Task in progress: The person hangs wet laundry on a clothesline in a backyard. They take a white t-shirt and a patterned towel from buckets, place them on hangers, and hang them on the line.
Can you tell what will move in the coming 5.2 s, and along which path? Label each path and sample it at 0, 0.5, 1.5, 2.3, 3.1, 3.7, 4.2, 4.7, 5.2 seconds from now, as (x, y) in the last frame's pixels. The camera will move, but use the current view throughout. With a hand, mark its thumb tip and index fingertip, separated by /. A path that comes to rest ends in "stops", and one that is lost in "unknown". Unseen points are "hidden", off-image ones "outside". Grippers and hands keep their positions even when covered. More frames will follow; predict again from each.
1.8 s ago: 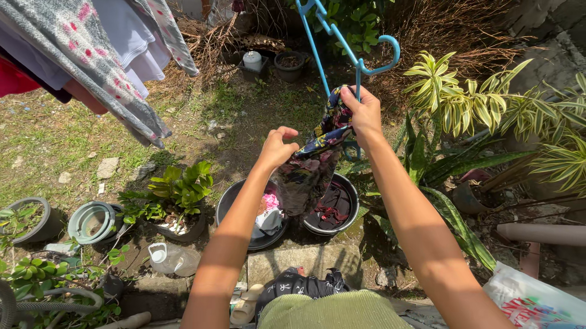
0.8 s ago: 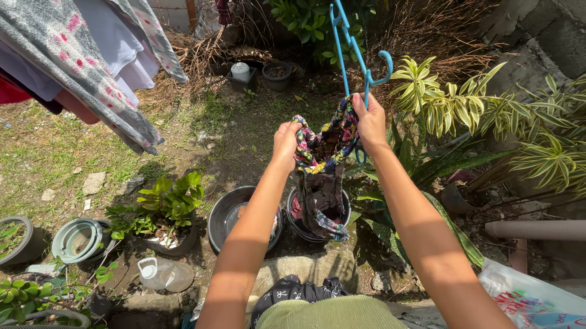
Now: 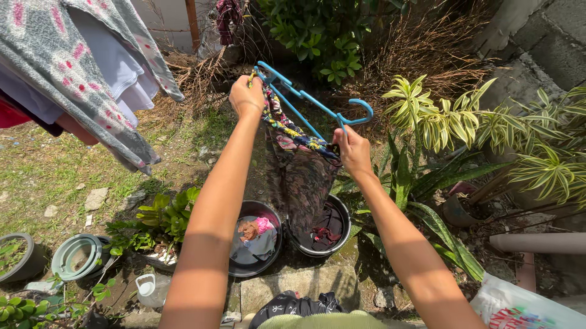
blue plastic hanger: (322, 121) (306, 126) (307, 120) (304, 113) (297, 91) (305, 111) (307, 94) (307, 91) (307, 88)
dark floral pants: (300, 169) (294, 162) (300, 171) (295, 166) (296, 158) (311, 149) (311, 151) (306, 138) (305, 140)
left hand: (257, 77)/(254, 81) (245, 81)/(243, 82) (275, 119)/(265, 111) (269, 112)/(263, 111) (258, 108)/(253, 102) (256, 125)/(262, 113) (262, 112)/(261, 100) (261, 109)/(264, 94) (264, 107)/(262, 95)
right hand: (338, 130)/(338, 142) (322, 130)/(329, 145) (311, 131)/(325, 126) (332, 111)/(329, 81) (361, 110)/(363, 107) (385, 88)/(388, 85) (342, 103)/(361, 79) (359, 82)/(363, 77) (349, 85)/(353, 71)

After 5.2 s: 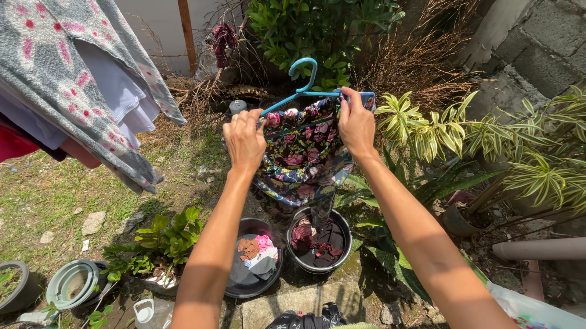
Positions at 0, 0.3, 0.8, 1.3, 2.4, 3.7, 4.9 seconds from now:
blue plastic hanger: (303, 104) (299, 112) (292, 118) (287, 115) (270, 109) (244, 119) (213, 94)
dark floral pants: (302, 154) (296, 163) (287, 159) (292, 158) (279, 150) (260, 163) (243, 147)
left hand: (262, 123)/(260, 111) (255, 127)/(256, 114) (255, 124)/(246, 110) (247, 123)/(233, 111) (240, 128)/(224, 107) (260, 105)/(258, 106) (223, 118)/(218, 109)
right hand: (343, 100)/(346, 87) (335, 119)/(340, 99) (317, 117)/(321, 113) (313, 116)/(317, 114) (297, 114)/(301, 112) (293, 133)/(288, 115) (268, 109)/(277, 112)

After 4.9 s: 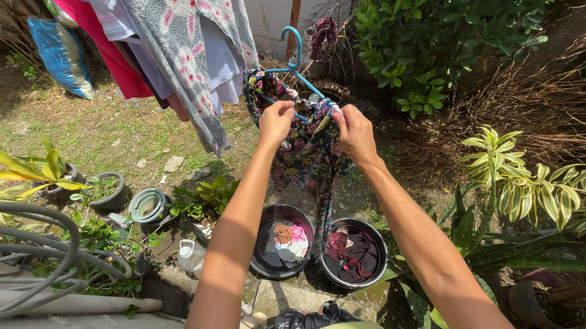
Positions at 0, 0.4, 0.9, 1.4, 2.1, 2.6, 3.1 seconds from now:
blue plastic hanger: (291, 87) (294, 68) (283, 79) (259, 90) (263, 91) (280, 104) (295, 110)
dark floral pants: (302, 142) (304, 123) (306, 156) (277, 168) (265, 152) (287, 163) (292, 166)
left hand: (294, 111)/(292, 102) (310, 147)/(306, 134) (315, 91)/(304, 99) (273, 105)/(266, 97) (244, 116)/(246, 107) (259, 129)/(259, 121) (269, 130)/(268, 125)
right hand: (336, 113)/(344, 118) (340, 95)/(346, 101) (317, 104)/(324, 108) (270, 123)/(277, 119) (302, 103)/(308, 98) (316, 94)/(323, 89) (331, 80)/(332, 79)

